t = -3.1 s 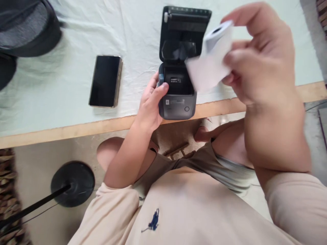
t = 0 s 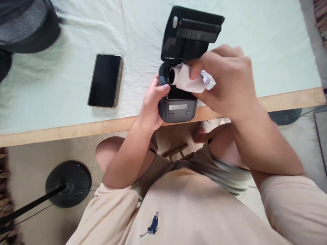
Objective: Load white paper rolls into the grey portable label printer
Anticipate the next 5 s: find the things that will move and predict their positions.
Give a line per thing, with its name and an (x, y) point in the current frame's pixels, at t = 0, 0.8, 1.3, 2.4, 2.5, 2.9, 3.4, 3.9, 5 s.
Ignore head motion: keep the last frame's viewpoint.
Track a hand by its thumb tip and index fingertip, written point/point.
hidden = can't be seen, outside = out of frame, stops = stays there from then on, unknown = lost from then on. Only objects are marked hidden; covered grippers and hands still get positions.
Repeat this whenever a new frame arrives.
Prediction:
grey portable label printer: (178, 97) (179, 91) (182, 90) (168, 87) (165, 85) (162, 84) (154, 80) (160, 94) (159, 93)
thin white paper roll with wide black core: (185, 77) (182, 101) (182, 115) (173, 98) (170, 95) (165, 95) (159, 103) (165, 93) (221, 75)
left hand: (171, 80)/(172, 75) (180, 104)/(159, 63) (169, 79)/(161, 42) (155, 74)/(152, 53) (147, 73)/(148, 54) (143, 80)/(139, 57) (130, 79)/(139, 67) (147, 85)/(143, 66) (148, 84)/(145, 70)
right hand: (188, 85)/(189, 84) (218, 44)/(217, 16) (179, 99)/(179, 50) (225, 144)/(241, 128) (218, 143)/(234, 127) (233, 118)/(232, 106) (153, 58)/(148, 56) (168, 86)/(160, 80) (221, 80)/(239, 55)

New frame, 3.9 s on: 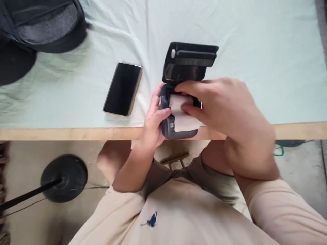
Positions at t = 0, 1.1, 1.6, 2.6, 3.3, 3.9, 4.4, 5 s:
thin white paper roll with wide black core: (181, 109) (240, 103) stops
thicker white paper roll with small core: (222, 105) (222, 105) (231, 102) (180, 112) (185, 127) (183, 108) (183, 109) (231, 97)
left hand: (170, 104)/(167, 84) (171, 103)/(170, 89) (170, 103)/(168, 88) (181, 121)/(166, 82) (165, 104)/(166, 86) (162, 103)/(162, 86) (156, 98)/(169, 85) (153, 96)/(169, 86)
right hand: (186, 104)/(178, 96) (240, 105)/(261, 85) (215, 110)/(243, 73) (219, 66)/(228, 38) (190, 108)/(187, 87) (199, 81)/(212, 83) (188, 107)/(179, 99) (222, 91)/(230, 78)

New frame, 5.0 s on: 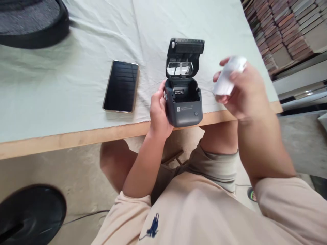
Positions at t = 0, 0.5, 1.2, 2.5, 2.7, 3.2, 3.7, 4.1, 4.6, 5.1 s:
thin white paper roll with wide black core: (230, 85) (230, 85) (235, 85) (194, 110) (192, 112) (191, 112) (191, 97) (191, 99) (245, 79) (222, 91)
thicker white paper roll with small core: (229, 76) (209, 90) stops
left hand: (160, 85)/(174, 75) (161, 83)/(173, 75) (160, 83)/(171, 73) (193, 103)/(173, 73) (170, 91)/(175, 69) (172, 92)/(170, 70) (168, 88)/(175, 80) (173, 89)/(181, 79) (171, 86)/(179, 80) (168, 86)/(176, 80)
right hand: (224, 70)/(224, 64) (198, 98)/(207, 81) (240, 83)/(237, 75) (208, 58)/(198, 56) (191, 92)/(183, 79) (199, 100)/(190, 85) (212, 75)/(207, 62) (191, 102)/(185, 91) (248, 74)/(245, 70) (209, 97)/(220, 77)

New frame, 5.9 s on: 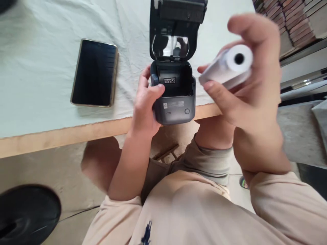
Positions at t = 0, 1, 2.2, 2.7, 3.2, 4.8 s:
thicker white paper roll with small core: (228, 67) (174, 84) (174, 86) (174, 92) (179, 104) (211, 84)
right hand: (199, 92)/(213, 41) (178, 80)/(177, 86) (185, 106)/(180, 97) (198, 27)/outside (170, 87)/(166, 70) (194, 91)/(200, 81)

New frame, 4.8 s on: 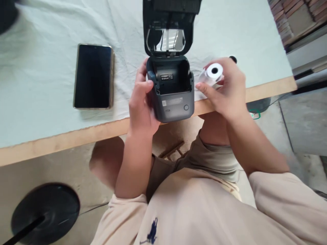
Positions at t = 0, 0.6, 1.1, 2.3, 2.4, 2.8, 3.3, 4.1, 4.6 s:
thin white paper roll with wide black core: (232, 61) (232, 61) (238, 60) (174, 89) (174, 89) (177, 105) (179, 107) (172, 86) (194, 79)
thicker white paper roll with small core: (211, 76) (202, 76) stops
left hand: (153, 77)/(151, 59) (155, 77)/(155, 58) (150, 78)/(154, 59) (175, 90)/(152, 60) (176, 93)/(153, 60) (147, 80)/(152, 60) (154, 82)/(150, 56) (155, 79)/(156, 59) (155, 75)/(152, 59)
right hand: (193, 85)/(200, 73) (198, 83)/(211, 57) (225, 66)/(243, 39) (199, 31)/(186, 26) (196, 20)/(184, 12) (171, 89)/(161, 68) (183, 98)/(174, 66) (179, 86)/(169, 75) unknown

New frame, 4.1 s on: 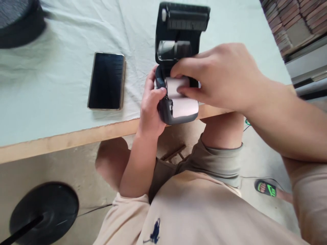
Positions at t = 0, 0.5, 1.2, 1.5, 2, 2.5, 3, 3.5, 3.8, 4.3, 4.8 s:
thin white paper roll with wide black core: (179, 91) (198, 85) (224, 77) (234, 75) stops
thicker white paper roll with small core: (205, 83) (205, 83) (205, 83) (204, 82) (184, 87) (180, 83) (179, 90) (184, 95) (186, 106) (192, 111) (191, 109)
left hand: (164, 84)/(165, 67) (164, 81)/(162, 67) (167, 83)/(165, 68) (168, 83)/(165, 69) (167, 82)/(162, 68) (166, 82)/(166, 67) (175, 87)/(163, 68) (185, 97)/(162, 67) (187, 99)/(163, 64) (163, 84)/(168, 80) (161, 81)/(169, 73)

